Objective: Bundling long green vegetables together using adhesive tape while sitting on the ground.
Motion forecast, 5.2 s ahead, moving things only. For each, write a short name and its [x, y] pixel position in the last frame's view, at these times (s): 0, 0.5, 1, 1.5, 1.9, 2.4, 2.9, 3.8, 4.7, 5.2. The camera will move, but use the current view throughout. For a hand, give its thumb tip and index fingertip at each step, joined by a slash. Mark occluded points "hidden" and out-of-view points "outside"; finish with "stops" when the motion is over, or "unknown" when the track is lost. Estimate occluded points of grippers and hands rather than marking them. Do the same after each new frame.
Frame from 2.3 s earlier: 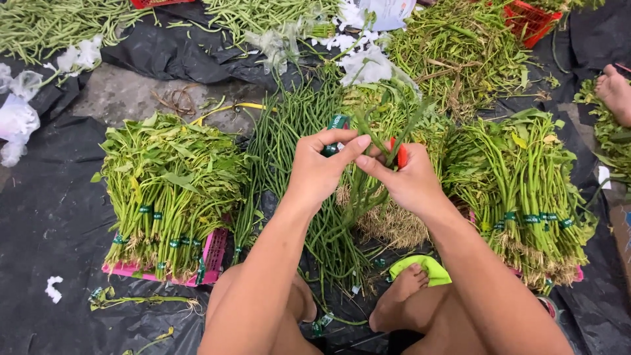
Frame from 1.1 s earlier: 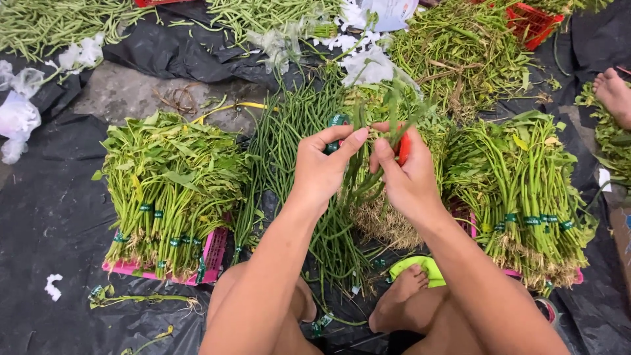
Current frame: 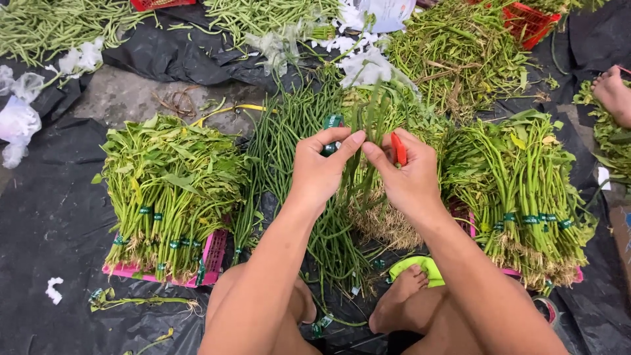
bunch of long green beans: [363, 163] [357, 162] [359, 157] [358, 157] [351, 163] [355, 168] [374, 181] [378, 180] [335, 152] [336, 145]
green printed tape roll: [332, 135] [331, 135] [338, 133] [336, 130] [328, 127] [337, 129] [360, 153] [373, 158] [332, 133] [308, 119]
red box cutter: [398, 149] [381, 155] [383, 158] [385, 157] [391, 163] [403, 155] [424, 141] [412, 140] [360, 171] [368, 167]
left hand: [360, 135]/[355, 135] [356, 132]/[353, 136] [372, 136]/[372, 154] [368, 135]/[357, 163] [361, 130]/[360, 148] [368, 135]/[367, 139] [381, 164]/[381, 181] [386, 166]/[393, 190] [318, 121]/[341, 138] [342, 124]/[342, 126]
right hand: [371, 144]/[368, 155] [352, 155]/[365, 178] [351, 159]/[379, 183] [349, 164]/[366, 179] [366, 146]/[362, 143] [383, 140]/[405, 141] [396, 129]/[410, 144] [390, 126]/[401, 133] [342, 177]/[338, 185] [350, 171]/[347, 187]

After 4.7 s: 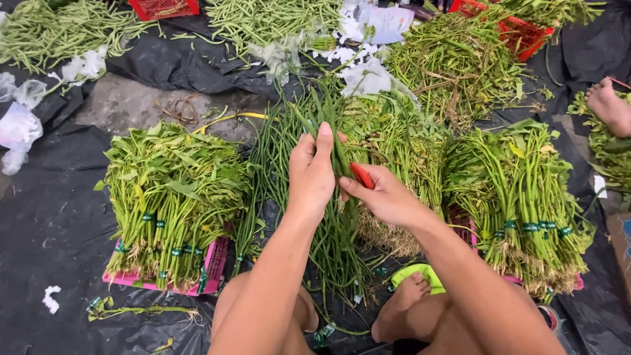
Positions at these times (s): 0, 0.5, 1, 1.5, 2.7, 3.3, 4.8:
bunch of long green beans: [338, 158] [339, 151] [335, 150] [275, 143] [284, 142] [306, 145] [378, 177]
green printed tape roll: [336, 140] [312, 126] [307, 122] [247, 117] [272, 125] [296, 130] [356, 163]
red box cutter: [362, 177] [370, 173] [370, 170] [359, 210] [328, 256] [408, 201] [410, 176]
left hand: [322, 128]/[344, 145] [346, 131]/[345, 134] [334, 124]/[344, 135] [264, 119]/[280, 139] [291, 135]/[307, 157] [313, 141]/[324, 157] [379, 201]/[382, 205]
right hand: [345, 182]/[341, 191] [352, 177]/[350, 192] [351, 175]/[347, 173] [353, 216]/[365, 224] [334, 263]/[332, 258] [398, 210]/[367, 179] [369, 186]/[377, 172]

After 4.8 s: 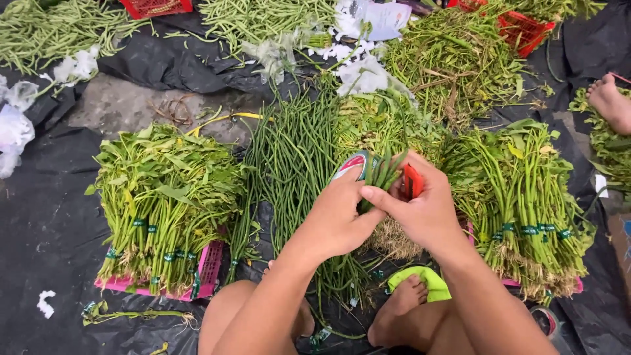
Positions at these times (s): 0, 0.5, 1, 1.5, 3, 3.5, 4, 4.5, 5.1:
bunch of long green beans: [378, 182] [366, 180] [336, 166] [265, 148] [231, 154] [227, 153] [231, 151] [254, 149] [289, 144]
green printed tape roll: [355, 168] [372, 163] [345, 146] [263, 122] [231, 132] [227, 129] [231, 126] [255, 126] [294, 123]
red box cutter: [412, 181] [418, 172] [395, 191] [345, 243] [351, 253] [345, 233] [346, 232] [365, 153] [356, 197]
left hand: [380, 209]/[382, 211] [381, 188]/[375, 199] [357, 154]/[349, 197] [272, 131]/[291, 151] [236, 136]/[251, 170] [234, 136]/[251, 166] [239, 135]/[255, 168] [265, 131]/[277, 167] [296, 127]/[309, 163]
right hand: [369, 191]/[377, 177] [402, 158]/[383, 156] [363, 188]/[366, 192] [340, 251]/[349, 261] [347, 258]/[354, 253] [345, 237]/[340, 225] [345, 244]/[347, 236] [355, 153]/[352, 159] [340, 190]/[326, 185]

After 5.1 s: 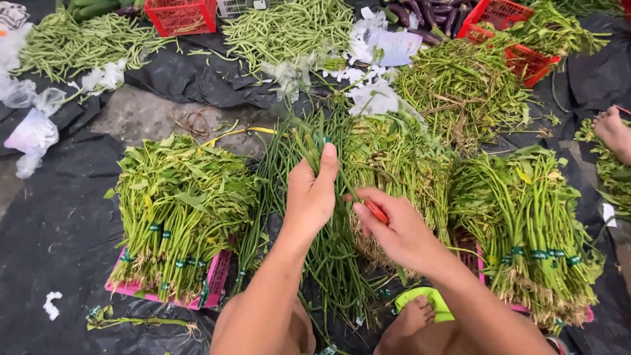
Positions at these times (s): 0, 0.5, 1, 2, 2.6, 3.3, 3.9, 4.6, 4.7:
bunch of long green beans: [315, 160] [317, 161] [326, 166] [374, 195] [362, 190] [352, 180] [351, 178] [365, 180] [363, 183]
green printed tape roll: [321, 141] [320, 140] [325, 144] [383, 177] [387, 176] [359, 155] [355, 160] [385, 165] [378, 169]
red box cutter: [377, 212] [376, 218] [377, 216] [448, 190] [439, 200] [426, 201] [420, 203] [424, 169] [431, 168]
left hand: [324, 144]/[333, 178] [322, 145]/[335, 176] [337, 152]/[350, 182] [394, 191]/[388, 219] [385, 192]/[398, 198] [366, 168]/[386, 175] [366, 167]/[382, 194] [382, 179]/[380, 204] [379, 179]/[376, 204]
right hand: [361, 205]/[347, 200] [363, 212]/[349, 210] [365, 212]/[352, 210] [418, 174]/[415, 174] [399, 188]/[392, 188] [386, 190]/[384, 178] [389, 188]/[382, 194] [403, 167]/[404, 152] [407, 156]/[406, 156]

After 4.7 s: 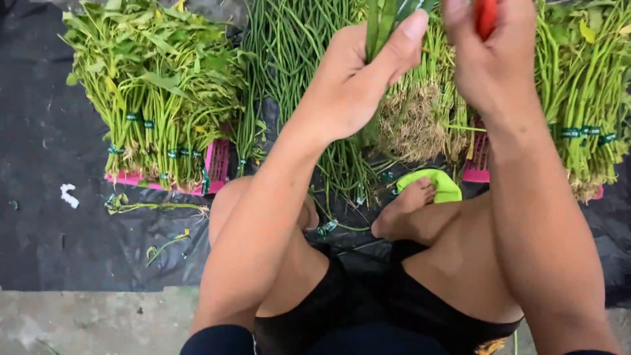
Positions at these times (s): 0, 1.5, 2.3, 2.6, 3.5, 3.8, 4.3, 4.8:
bunch of long green beans: [380, 39] [345, 24] [347, 30] [348, 35] [336, 22] [340, 32] [326, 27] [319, 22]
green printed tape roll: [409, 10] [400, 52] [398, 49] [393, 55] [382, 52] [381, 57] [383, 56] [392, 42]
red box cutter: [485, 17] [461, 32] [446, 67] [430, 79] [446, 88] [447, 89] [469, 96] [488, 82]
left hand: [409, 27]/[397, 78] [393, 45]/[375, 49] [366, 52]/[384, 3] [362, 53]/[374, 11] [381, 57]/[369, 17] [387, 65]/[375, 26] [386, 71]/[376, 29] [373, 50]/[362, 7]
right hand: outside [409, 51]/[420, 18] [396, 79]/[426, 50] [396, 82]/[396, 39] [402, 80]/[414, 50] [405, 86]/[405, 46] [408, 82]/[426, 56] [430, 63]/[456, 44]

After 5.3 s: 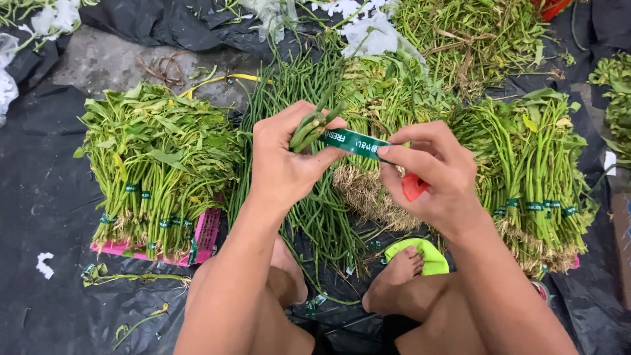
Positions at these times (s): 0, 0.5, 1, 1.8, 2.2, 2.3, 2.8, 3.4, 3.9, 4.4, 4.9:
bunch of long green beans: [309, 131] [317, 132] [321, 131] [324, 124] stops
green printed tape roll: [357, 146] [366, 163] [368, 162] [372, 156] [370, 157] [371, 155] [372, 153] [369, 154] [372, 152] stops
red box cutter: [414, 185] [418, 192] [422, 200] [424, 189] [418, 181] [419, 187] [421, 187] [420, 186] [428, 192] [434, 183] [438, 178]
left hand: [346, 152]/[343, 124] [356, 159]/[355, 134] [363, 160]/[360, 133] [363, 156]/[362, 130] [365, 155]/[362, 127] [367, 154]/[362, 127] [366, 154]/[363, 128] [365, 154]/[365, 126] [367, 154]/[366, 126] [372, 156]/[367, 127] [372, 156]/[367, 128]
right hand: [386, 164]/[383, 150] [379, 173]/[396, 163] [379, 174]/[407, 183] [384, 163]/[409, 158] [384, 162]/[400, 160] [383, 160]/[404, 171] [387, 157]/[404, 168] [385, 159]/[405, 168] [388, 158]/[411, 171] [392, 158]/[418, 172] [395, 155]/[424, 148]

